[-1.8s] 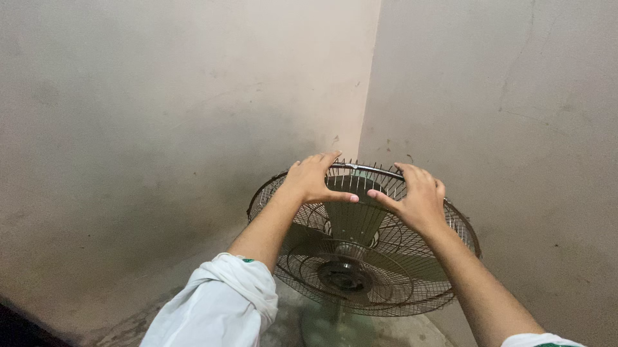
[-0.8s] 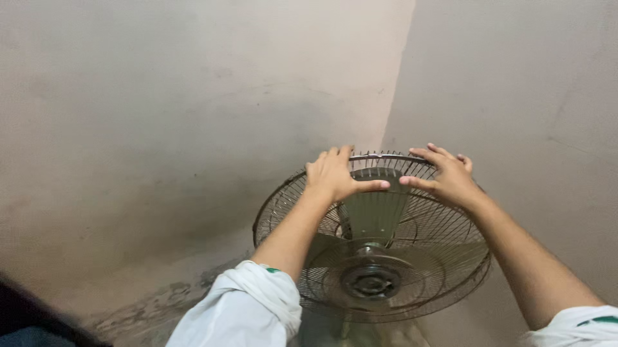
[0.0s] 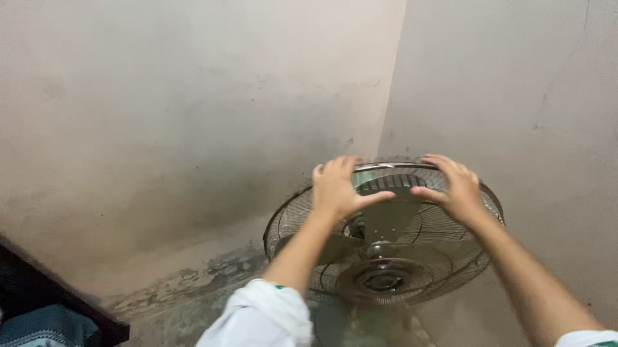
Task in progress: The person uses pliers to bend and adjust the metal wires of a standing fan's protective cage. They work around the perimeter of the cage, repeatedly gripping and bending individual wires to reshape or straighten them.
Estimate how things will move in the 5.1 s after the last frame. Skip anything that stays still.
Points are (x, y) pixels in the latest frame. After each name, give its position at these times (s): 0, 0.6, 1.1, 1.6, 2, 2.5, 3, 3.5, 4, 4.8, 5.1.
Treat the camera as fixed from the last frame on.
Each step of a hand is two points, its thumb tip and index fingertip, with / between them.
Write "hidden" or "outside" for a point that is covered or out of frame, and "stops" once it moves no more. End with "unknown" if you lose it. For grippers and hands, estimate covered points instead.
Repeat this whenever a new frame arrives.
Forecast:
green standing fan with wire cage: (382, 243) (386, 253) (389, 270) (391, 273) (374, 249) (375, 248) (377, 253) (377, 253) (377, 253) hidden hidden
left hand: (391, 198)/(354, 159) (389, 216)/(361, 165) (390, 232)/(381, 176) (382, 232)/(375, 167) (351, 193)/(330, 154) (350, 194)/(328, 161) (352, 234)/(320, 187) outside unknown
right hand: (413, 194)/(425, 163) (412, 218)/(432, 178) (425, 239)/(457, 207) (415, 245)/(455, 221) (380, 205)/(412, 179) (385, 205)/(420, 174) (378, 228)/(408, 189) outside/(264, 339) outside unknown

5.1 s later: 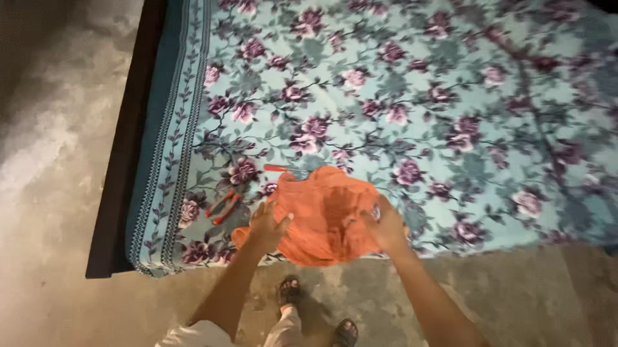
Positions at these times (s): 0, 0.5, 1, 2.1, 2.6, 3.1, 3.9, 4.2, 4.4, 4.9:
orange cloth: (323, 216) (323, 216) (330, 215) (409, 193) stops
pliers with red and grey handles: (228, 203) (228, 203) (228, 203) (228, 203) (228, 203) (232, 202) (298, 177) (322, 156) (364, 148) outside
left hand: (289, 220)/(273, 203) (294, 229)/(272, 197) (323, 226)/(316, 220) (278, 201)/(269, 184) (243, 211)/(217, 187) (243, 214)/(225, 201) (288, 175)/(289, 176) (309, 155)/(311, 156) (354, 158)/(353, 149) (592, 285)/(605, 279)
right hand: (364, 216)/(375, 210) (322, 216)/(346, 200) (327, 196)/(342, 204) (367, 184)/(377, 182) (305, 192)/(316, 180) (289, 203)/(299, 190) (302, 175)/(302, 184) (330, 162)/(329, 176) (373, 157)/(370, 167) outside

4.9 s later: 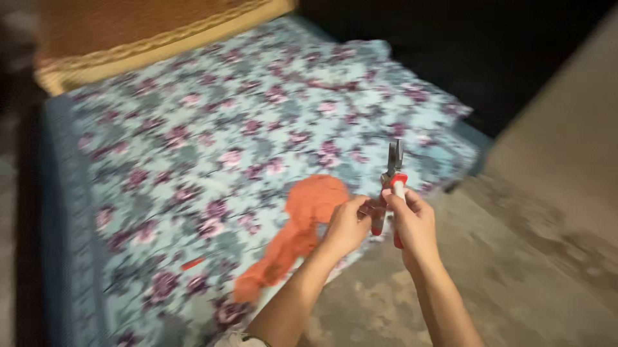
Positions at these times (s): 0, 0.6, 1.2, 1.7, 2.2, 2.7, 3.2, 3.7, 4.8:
pliers with red and grey handles: (392, 188) outside outside hidden hidden hidden hidden hidden hidden
left hand: (373, 213)/(378, 204) outside outside unknown
right hand: (387, 193)/(384, 191) outside outside unknown

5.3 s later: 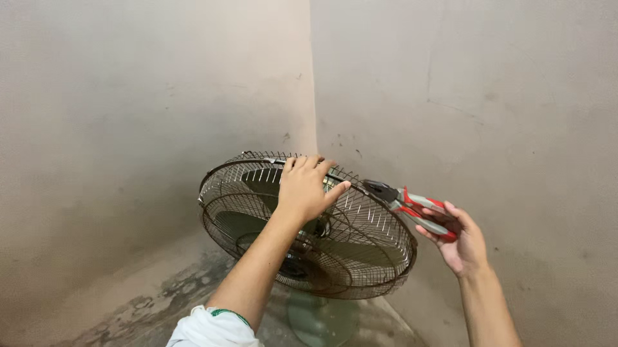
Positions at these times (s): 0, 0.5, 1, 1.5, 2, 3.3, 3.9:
green standing fan with wire cage: (307, 236) (311, 233) (318, 236) stops
left hand: (349, 184)/(331, 162) (355, 182)/(334, 161) (359, 185)/(338, 163) (361, 185)/(340, 164) (363, 186)/(343, 163) (364, 185)/(344, 163) (361, 178)/(344, 162)
right hand: (452, 204)/(436, 204) (448, 192)/(424, 188) (454, 199)/(430, 198) (452, 198)/(427, 201) (450, 197)/(427, 199) (456, 198)/(441, 190) (459, 190)/(454, 174)

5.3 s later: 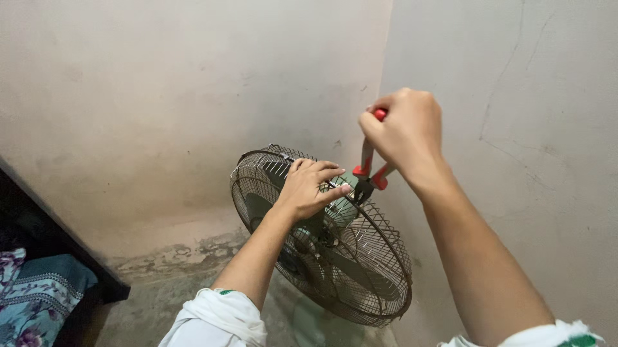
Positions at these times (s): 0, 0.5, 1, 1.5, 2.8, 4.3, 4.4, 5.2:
pliers with red and grey handles: (372, 169) (372, 168) (361, 171) (362, 172) (380, 173) (354, 164) (358, 166) (399, 155)
left hand: (349, 190)/(342, 172) (361, 208)/(345, 166) (371, 204)/(349, 175) (368, 199)/(351, 179) (366, 208)/(350, 179) (363, 191)/(368, 144) (364, 193)/(368, 154) (384, 186)/(387, 146)
right hand: (368, 113)/(372, 106) (371, 114)/(369, 107) (356, 116)/(354, 114) (361, 114)/(358, 112) (401, 101)/(390, 121) (350, 96)/(347, 113) (358, 101)/(354, 112) (457, 104)/(425, 117)

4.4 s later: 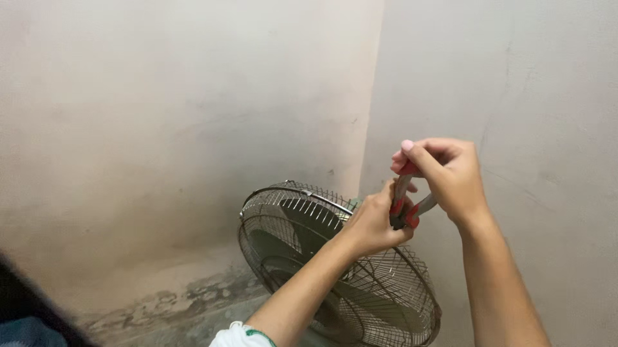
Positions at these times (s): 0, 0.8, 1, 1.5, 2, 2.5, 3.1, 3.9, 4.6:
green standing fan with wire cage: (340, 275) (340, 275) (340, 275) (340, 275) (340, 275) (340, 275) (326, 270) (316, 269) (314, 267)
pliers with red and grey handles: (407, 204) (450, 193) (421, 182) (327, 168) (332, 176) (331, 178) (330, 175) (281, 155) (269, 155)
left hand: (411, 229)/(410, 191) (437, 223)/(434, 184) (412, 199)/(415, 178) (322, 164)/(324, 149) (325, 173)/(322, 165) (326, 178)/(325, 168) (300, 236)/(304, 177) (299, 237)/(291, 185) (298, 237)/(291, 185)
right hand: (410, 144)/(402, 154) (504, 146)/(472, 158) (470, 141)/(448, 159) (372, 143)/(369, 159) (373, 165)/(372, 180) (347, 163)/(338, 137) (348, 149)/(344, 150) (256, 123)/(259, 131) (239, 129)/(247, 136)

